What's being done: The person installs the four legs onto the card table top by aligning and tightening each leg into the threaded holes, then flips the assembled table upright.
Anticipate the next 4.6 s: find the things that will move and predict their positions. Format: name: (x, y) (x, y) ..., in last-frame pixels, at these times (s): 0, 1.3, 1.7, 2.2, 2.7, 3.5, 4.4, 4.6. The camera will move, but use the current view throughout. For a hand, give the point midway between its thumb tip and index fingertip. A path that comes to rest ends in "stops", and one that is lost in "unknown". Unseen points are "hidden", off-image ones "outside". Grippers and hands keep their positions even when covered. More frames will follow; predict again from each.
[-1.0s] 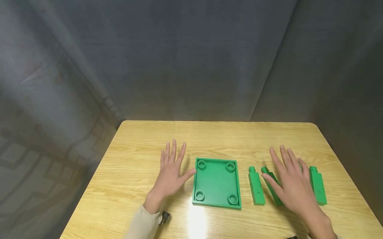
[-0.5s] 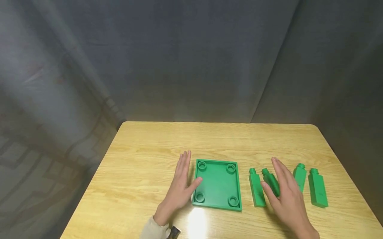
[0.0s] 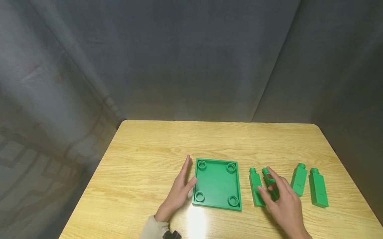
green table leg: (256, 187) (256, 187) (259, 186) (259, 185) (262, 186) (235, 161) (207, 155) (205, 154)
left hand: (193, 168) (197, 177) (197, 180) (197, 180) unknown
right hand: (267, 180) (261, 196) (265, 194) (274, 190) (279, 185) (242, 155) (207, 147) (205, 148)

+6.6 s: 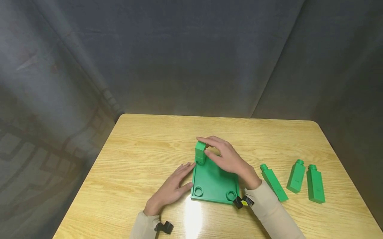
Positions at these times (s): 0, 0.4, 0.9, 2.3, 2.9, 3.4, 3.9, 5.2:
right hand: (202, 146) (203, 147) (202, 143) (203, 150) (201, 147) (203, 151) (201, 149) (251, 157)

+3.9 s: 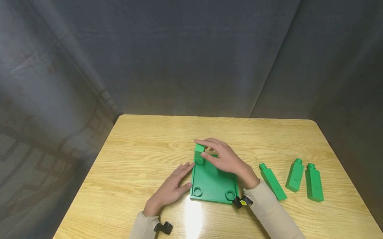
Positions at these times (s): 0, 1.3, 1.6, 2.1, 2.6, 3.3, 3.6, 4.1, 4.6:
right hand: (199, 149) (250, 156) (273, 167) (285, 177) (279, 184) (277, 189) (277, 191) (279, 190) (288, 185)

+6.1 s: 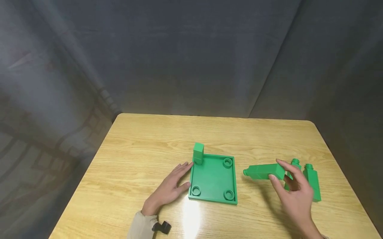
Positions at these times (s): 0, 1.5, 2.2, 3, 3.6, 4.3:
green table leg: (264, 172) (234, 153) (232, 154) stops
right hand: (279, 171) (240, 144) (235, 148) (239, 148) (241, 151) (237, 152)

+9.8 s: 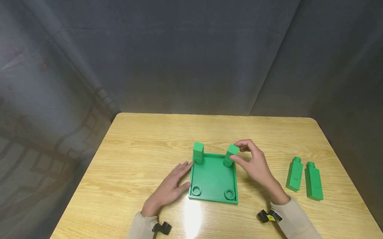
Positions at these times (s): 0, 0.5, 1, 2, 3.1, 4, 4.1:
right hand: (237, 151) (236, 150) (236, 151) (252, 149) (302, 177) (300, 180) (300, 181)

